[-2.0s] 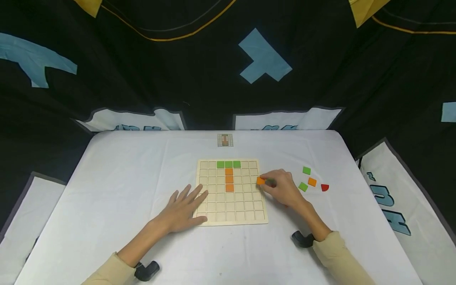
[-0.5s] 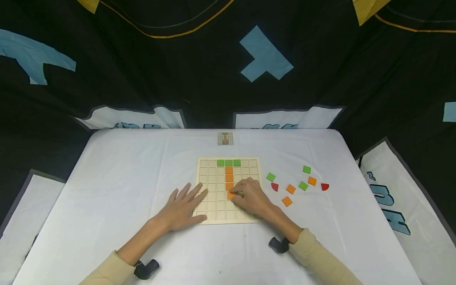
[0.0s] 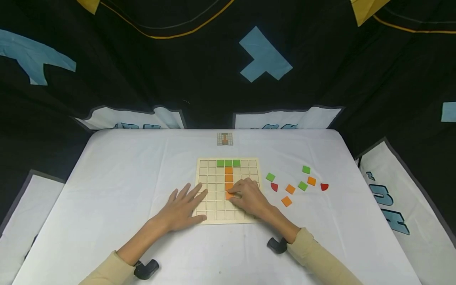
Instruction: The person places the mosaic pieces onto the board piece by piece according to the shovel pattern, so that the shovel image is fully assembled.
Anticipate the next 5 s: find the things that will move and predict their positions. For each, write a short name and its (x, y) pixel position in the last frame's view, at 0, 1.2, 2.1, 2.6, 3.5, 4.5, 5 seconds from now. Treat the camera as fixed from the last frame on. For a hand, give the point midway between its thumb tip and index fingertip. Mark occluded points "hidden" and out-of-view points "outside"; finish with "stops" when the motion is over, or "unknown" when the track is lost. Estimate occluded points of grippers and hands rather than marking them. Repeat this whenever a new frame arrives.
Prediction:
orange square tile: (290, 189) (290, 189) (290, 189) (290, 189) (278, 186) (242, 194) (239, 195)
right hand: (223, 195) (233, 190) (290, 188) (289, 189) (274, 187) (238, 194) (234, 195)

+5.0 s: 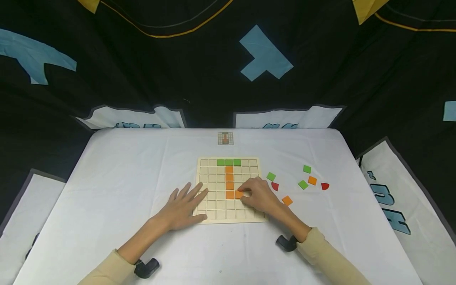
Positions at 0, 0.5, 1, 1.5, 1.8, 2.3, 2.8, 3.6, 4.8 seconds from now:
orange square tile: (287, 200) (287, 200) (287, 200) (287, 200) (287, 200) (287, 200) (286, 201) (264, 193) (224, 194)
right hand: (235, 194) (234, 194) (244, 189) (268, 188) (276, 193) (282, 200) (281, 200) (259, 192) (220, 194)

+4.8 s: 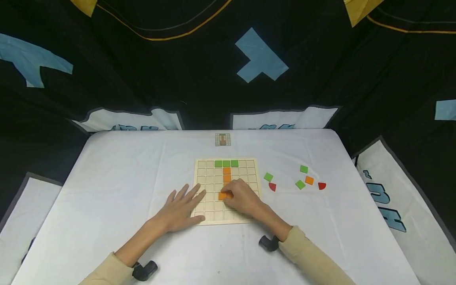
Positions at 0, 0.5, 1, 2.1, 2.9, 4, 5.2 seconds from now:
orange square tile: (309, 180) (309, 180) (309, 180) (309, 180) (309, 180) (309, 181) (271, 187)
right hand: (218, 195) (215, 196) (214, 196) (240, 182) (292, 179) (305, 181) (267, 187)

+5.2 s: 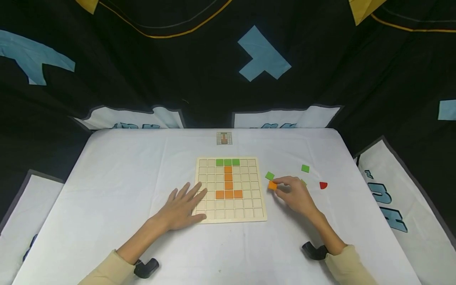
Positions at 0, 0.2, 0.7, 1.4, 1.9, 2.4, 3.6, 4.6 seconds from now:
orange square tile: (272, 186) (260, 190) (236, 199) (230, 204) stops
green square tile: (270, 176) (270, 176) (270, 176) (270, 176) (270, 176) (270, 176) (270, 176) (243, 194)
right hand: (268, 186) (256, 191) (232, 198) (226, 203) (225, 203) (233, 195) (263, 175) (237, 195)

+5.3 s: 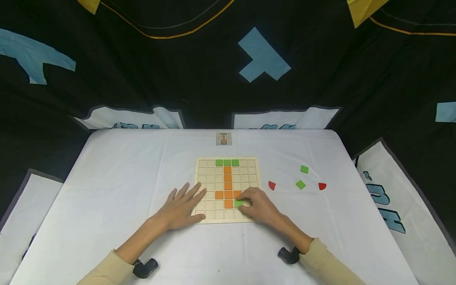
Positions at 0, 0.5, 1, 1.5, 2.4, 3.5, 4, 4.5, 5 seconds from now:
green square tile: (301, 184) (301, 184) (301, 184) (301, 184) (300, 185) (241, 193) (225, 203) (221, 204) (219, 204)
right hand: (232, 204) (231, 204) (243, 194) (279, 182) (293, 183) (234, 193) (218, 203) (215, 204) (213, 204)

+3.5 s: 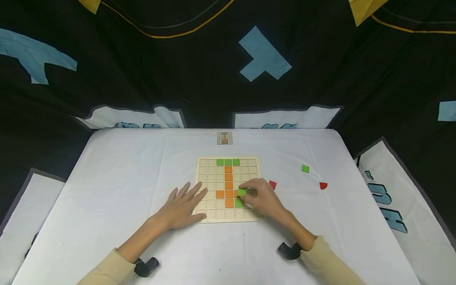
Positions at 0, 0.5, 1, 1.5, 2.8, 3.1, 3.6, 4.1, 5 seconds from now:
green square tile: (242, 192) (225, 202) (222, 203) stops
green square tile: (306, 169) (306, 169) (306, 169) (306, 169) (306, 169) (305, 169) (305, 169) (304, 170) (266, 180)
right hand: (235, 193) (219, 202) (216, 204) (214, 204) (268, 179) (287, 172) (301, 170) (300, 169) (260, 181)

